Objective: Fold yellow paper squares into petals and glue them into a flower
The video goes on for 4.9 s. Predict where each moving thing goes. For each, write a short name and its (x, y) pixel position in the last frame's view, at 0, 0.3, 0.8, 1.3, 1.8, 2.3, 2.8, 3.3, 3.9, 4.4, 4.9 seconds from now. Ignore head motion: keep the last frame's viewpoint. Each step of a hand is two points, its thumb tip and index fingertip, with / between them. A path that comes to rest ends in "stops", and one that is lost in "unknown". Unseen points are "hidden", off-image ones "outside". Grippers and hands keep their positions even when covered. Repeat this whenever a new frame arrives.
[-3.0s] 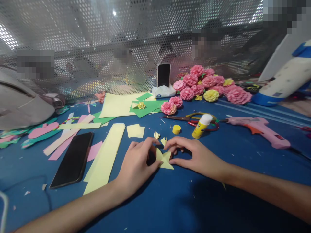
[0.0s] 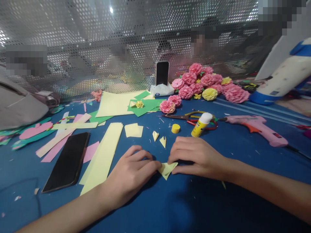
small yellow origami paper: (167, 170) (168, 169) (168, 163) (167, 166) (168, 165) (169, 163) (166, 161) (165, 162) (164, 160) (163, 164) (162, 165)
left hand: (153, 167)/(163, 167) (156, 177)/(162, 179) (158, 176)/(167, 171) (160, 183)/(166, 176) (165, 190)/(164, 178) (168, 192)/(168, 178) (168, 192)/(166, 177) (164, 184)/(167, 174) (160, 164)/(157, 157) (154, 156)/(156, 163) (155, 159)/(158, 163)
right hand: (172, 171)/(171, 165) (171, 170)/(170, 164) (172, 162)/(171, 159) (173, 167)/(172, 167) (174, 163)/(170, 164) (172, 168)/(175, 158) (170, 169)/(173, 170) (170, 165)/(169, 165) (163, 165)/(163, 152) (166, 158)/(170, 161) (167, 158)/(162, 157)

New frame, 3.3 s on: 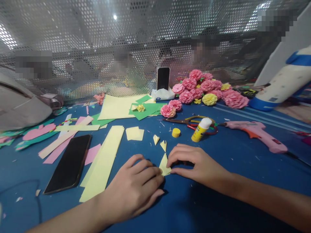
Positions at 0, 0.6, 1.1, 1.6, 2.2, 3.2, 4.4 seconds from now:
small yellow origami paper: (165, 166) (164, 164) (163, 168) (162, 169) (163, 170) (166, 156) (165, 155)
left hand: (164, 188)/(167, 178) (160, 168)/(157, 161) (154, 160)/(156, 167) (155, 163)/(158, 166) (140, 165)/(158, 171) (160, 171)/(167, 167) (159, 169)/(166, 165)
right hand: (170, 169)/(169, 169) (163, 169)/(163, 156) (166, 162)/(170, 165) (167, 162)/(162, 161) (176, 170)/(168, 170) (176, 158)/(181, 163) (172, 158)/(173, 158)

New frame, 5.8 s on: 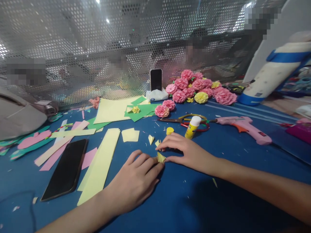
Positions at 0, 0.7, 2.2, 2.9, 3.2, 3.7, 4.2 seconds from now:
small yellow origami paper: (161, 158) (162, 159) (162, 159) (162, 159) (177, 170) (172, 173) (172, 175)
left hand: (158, 177)/(165, 164) (155, 172)/(158, 169) (155, 174)/(162, 166) (173, 209)/(181, 194) (168, 204)/(182, 201) (161, 184)/(170, 172) (158, 185)/(169, 176)
right hand: (163, 159)/(158, 151) (168, 155)/(160, 158) (172, 166)/(176, 172) (166, 154)/(164, 155) (172, 156)/(177, 169) (168, 169)/(167, 169) (169, 169)/(167, 170)

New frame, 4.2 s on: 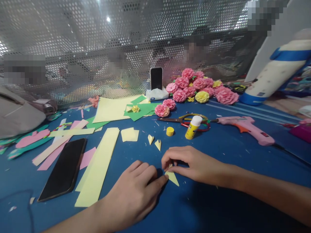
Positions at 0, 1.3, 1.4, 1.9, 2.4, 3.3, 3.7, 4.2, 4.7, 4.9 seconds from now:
small yellow origami paper: (172, 176) (172, 176) (172, 176) (171, 175) (172, 174) (172, 169) (168, 169) (171, 181) stops
left hand: (157, 186)/(169, 177) (160, 187)/(166, 177) (161, 186)/(166, 177) (162, 183)/(163, 179) (159, 189)/(172, 176) (158, 187)/(172, 174) (157, 188)/(172, 179) (159, 200)/(172, 186) (163, 202)/(176, 187) (161, 202)/(174, 187)
right hand: (168, 170)/(166, 171) (172, 170)/(177, 177) (173, 168)/(179, 177) (185, 180)/(191, 193) (174, 179)/(175, 171) (175, 171)/(174, 171) (176, 172)/(175, 177) (177, 184)/(174, 190) (174, 181)/(175, 186) (171, 180)/(173, 181)

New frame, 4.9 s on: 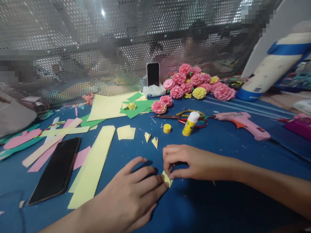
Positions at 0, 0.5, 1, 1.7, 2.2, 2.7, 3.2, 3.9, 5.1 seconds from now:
left hand: (158, 201)/(171, 185) (157, 199)/(172, 183) (159, 201)/(173, 186) (164, 191)/(171, 184) unknown
right hand: (168, 177)/(170, 179) (166, 175)/(169, 175) (168, 174)/(171, 177) (184, 187)/(169, 184) (178, 179)/(169, 179) (177, 166)/(167, 169) (170, 172)/(172, 171) (172, 169)/(170, 170) (165, 168)/(169, 170)

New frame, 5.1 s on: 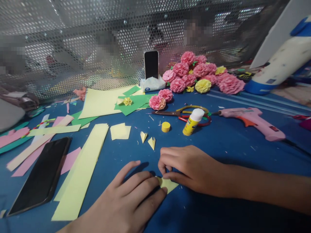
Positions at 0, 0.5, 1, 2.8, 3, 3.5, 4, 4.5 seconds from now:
small yellow origami paper: (168, 185) (169, 187) (170, 187) (170, 188) (170, 191) (167, 191) (167, 188) (166, 191)
left hand: (157, 204)/(167, 190) (151, 201)/(166, 191) (151, 201)/(167, 190) (156, 207)/(168, 206) (150, 195)/(161, 193) (147, 188)/(160, 188) (162, 200)/(166, 193) (154, 203)/(162, 197)
right hand: (161, 179)/(167, 176) (165, 183)/(169, 179) (167, 187)/(167, 182) (171, 182)/(174, 179) (176, 181)/(175, 180) (172, 186)/(175, 186) (177, 185)/(178, 187) (161, 190)/(160, 184)

